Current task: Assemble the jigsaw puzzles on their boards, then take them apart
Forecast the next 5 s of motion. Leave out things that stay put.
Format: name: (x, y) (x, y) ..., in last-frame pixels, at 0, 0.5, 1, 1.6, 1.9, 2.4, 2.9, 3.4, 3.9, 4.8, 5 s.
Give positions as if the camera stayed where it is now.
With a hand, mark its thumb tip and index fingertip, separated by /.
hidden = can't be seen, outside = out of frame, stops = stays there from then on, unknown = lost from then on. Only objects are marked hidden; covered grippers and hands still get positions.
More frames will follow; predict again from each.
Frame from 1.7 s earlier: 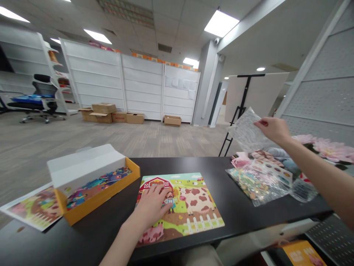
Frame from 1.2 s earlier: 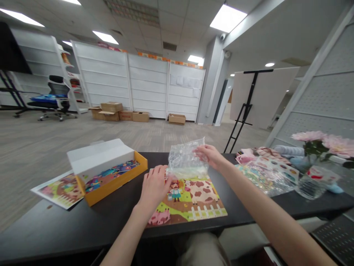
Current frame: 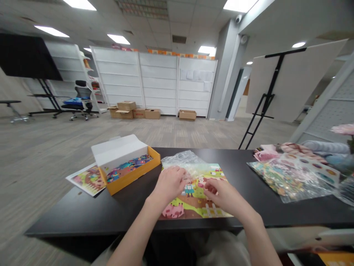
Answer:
farm jigsaw puzzle: (196, 192) (195, 192) (197, 180) (201, 178) (201, 179) (205, 175) stops
pink pig corner puzzle piece: hidden hidden hidden (177, 192) (177, 192) (178, 192) (176, 191) (176, 190) (176, 189) (184, 174) hidden
left hand: (183, 178)/(185, 178) (175, 217)/(175, 187) (183, 198)/(178, 180) (175, 183)/(172, 182) (171, 182)/(168, 181) (175, 197)/(172, 193) (174, 194)/(175, 185) (175, 191)/(174, 190) (175, 196)/(175, 188) (179, 183)/(183, 171) (175, 184)/(179, 172)
right hand: (205, 192)/(207, 195) (211, 215)/(209, 198) (213, 199)/(209, 184) (227, 187)/(228, 183) (229, 186)/(230, 183) (206, 182)/(203, 177) (180, 201)/(180, 191) (181, 195)/(178, 191) (177, 191)/(176, 190) (188, 177)/(186, 170) (188, 179)/(187, 169)

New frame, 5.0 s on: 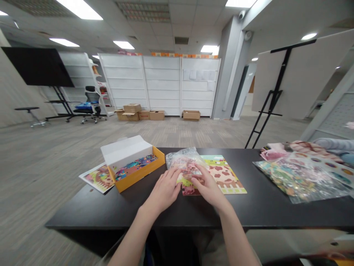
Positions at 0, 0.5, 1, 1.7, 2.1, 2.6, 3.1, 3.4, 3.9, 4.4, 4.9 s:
pink and green puzzle piece: (189, 190) (189, 187) (191, 186) (192, 185) (185, 174) hidden hidden hidden hidden hidden hidden
left hand: (179, 183)/(183, 171) (187, 192)/(186, 191) (189, 188)/(188, 187) (182, 182)/(182, 179) (178, 181)/(181, 170) (194, 189)/(196, 184) (202, 190)/(202, 185) (203, 195)/(202, 185) (203, 191)/(202, 185) (202, 190)/(203, 184) (201, 188)/(202, 185)
right hand: (192, 178)/(191, 167) (196, 187)/(193, 183) (196, 184)/(193, 185) (195, 182)/(192, 186) (190, 176)/(188, 173) (209, 178)/(207, 181) (210, 181)/(209, 185) (208, 182)/(209, 187) (209, 184)/(209, 187) (208, 182)/(209, 189) (206, 183)/(206, 186)

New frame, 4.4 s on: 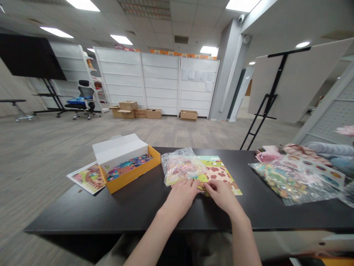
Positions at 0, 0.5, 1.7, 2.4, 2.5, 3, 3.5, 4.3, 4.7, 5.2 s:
green fence edge puzzle piece: hidden hidden (212, 191) (213, 187) (213, 187) (201, 181) (186, 170) hidden hidden hidden
left hand: (198, 191)/(199, 185) (197, 190)/(198, 186) (206, 196)/(208, 188) (210, 191)/(209, 186) (210, 191)/(209, 186) (182, 183)/(184, 174) (176, 183)/(183, 169) (194, 187)/(196, 183) (203, 199)/(202, 187) (200, 198)/(200, 189)
right hand: (204, 184)/(204, 190) (202, 185)/(202, 187) (217, 180)/(214, 180) (215, 183)/(213, 185) (212, 183)/(212, 186) (206, 178)/(205, 182) (191, 178)/(189, 170) (232, 190)/(234, 186) (230, 189)/(232, 184) (227, 188)/(227, 181)

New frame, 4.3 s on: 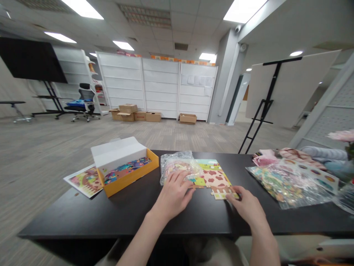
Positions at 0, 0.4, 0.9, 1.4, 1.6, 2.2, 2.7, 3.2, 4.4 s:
white fence corner puzzle piece: (233, 194) (232, 193) (229, 194) (224, 190) (219, 188) (217, 187) (208, 182) hidden hidden
white fence puzzle piece: (220, 194) (220, 194) (220, 194) (220, 194) (220, 194) (220, 194) (209, 193) (200, 194) hidden
left hand: (192, 190)/(194, 186) (201, 202)/(199, 191) (198, 202)/(198, 192) (197, 202)/(197, 191) (203, 200)/(199, 183) (208, 201)/(208, 186) (201, 198)/(204, 186) (183, 184)/(183, 183) (190, 194)/(194, 191)
right hand: (230, 194)/(232, 190) (228, 193)/(229, 188) (225, 192)/(225, 185) (230, 184)/(226, 181) (220, 182)/(217, 180) (222, 183)/(219, 182) (216, 182)/(213, 184) (204, 186)/(204, 188) (221, 185)/(226, 179)

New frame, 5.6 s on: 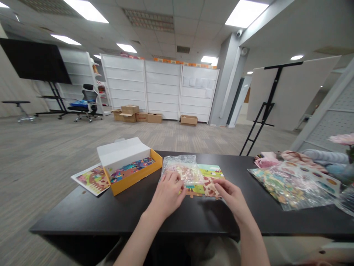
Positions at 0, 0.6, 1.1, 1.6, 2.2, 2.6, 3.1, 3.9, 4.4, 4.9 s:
cow pattern puzzle piece: hidden hidden (211, 190) (212, 187) (210, 187) (208, 189) (198, 185) hidden hidden hidden
cow and grass puzzle piece: hidden hidden hidden hidden hidden hidden hidden (221, 184) (219, 179) (216, 175)
left hand: (185, 187)/(184, 190) (179, 182)/(187, 172) (179, 188)/(185, 175) (176, 191)/(184, 180) (177, 192)/(183, 181) (176, 192)/(183, 182) (178, 186)/(187, 171) (185, 188)/(191, 176) (193, 196)/(193, 186) (193, 189)/(193, 180)
right hand: (215, 184)/(212, 183) (186, 187)/(185, 174) (220, 191)/(219, 187) (215, 190)/(214, 186) (215, 191)/(209, 185) (212, 191)/(211, 189) (207, 186)/(203, 186) (224, 187)/(224, 183) (216, 182)/(217, 177) (214, 175)/(214, 175)

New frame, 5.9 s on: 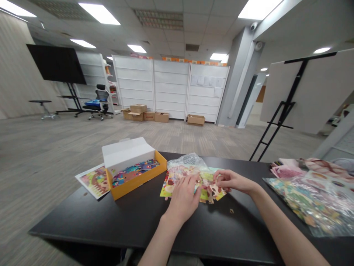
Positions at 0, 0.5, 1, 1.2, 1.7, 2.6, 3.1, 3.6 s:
cow and grass puzzle piece: (217, 191) (205, 185) hidden hidden hidden hidden hidden hidden
sky corner puzzle piece: hidden hidden (222, 173) (222, 173) (223, 174) (226, 180) (205, 176) hidden
left hand: (199, 187)/(201, 176) (198, 185)/(200, 170) (198, 188)/(201, 172) (198, 193)/(203, 177) (197, 197)/(201, 195) (191, 190)/(199, 181) (193, 187)/(199, 171) (193, 196)/(202, 180)
right hand: (217, 184)/(215, 182) (202, 190)/(194, 176) (217, 172)/(213, 170) (223, 166)/(222, 166) (220, 177)/(221, 171) (225, 175)/(223, 177) (214, 189)/(203, 171) (229, 187)/(229, 181)

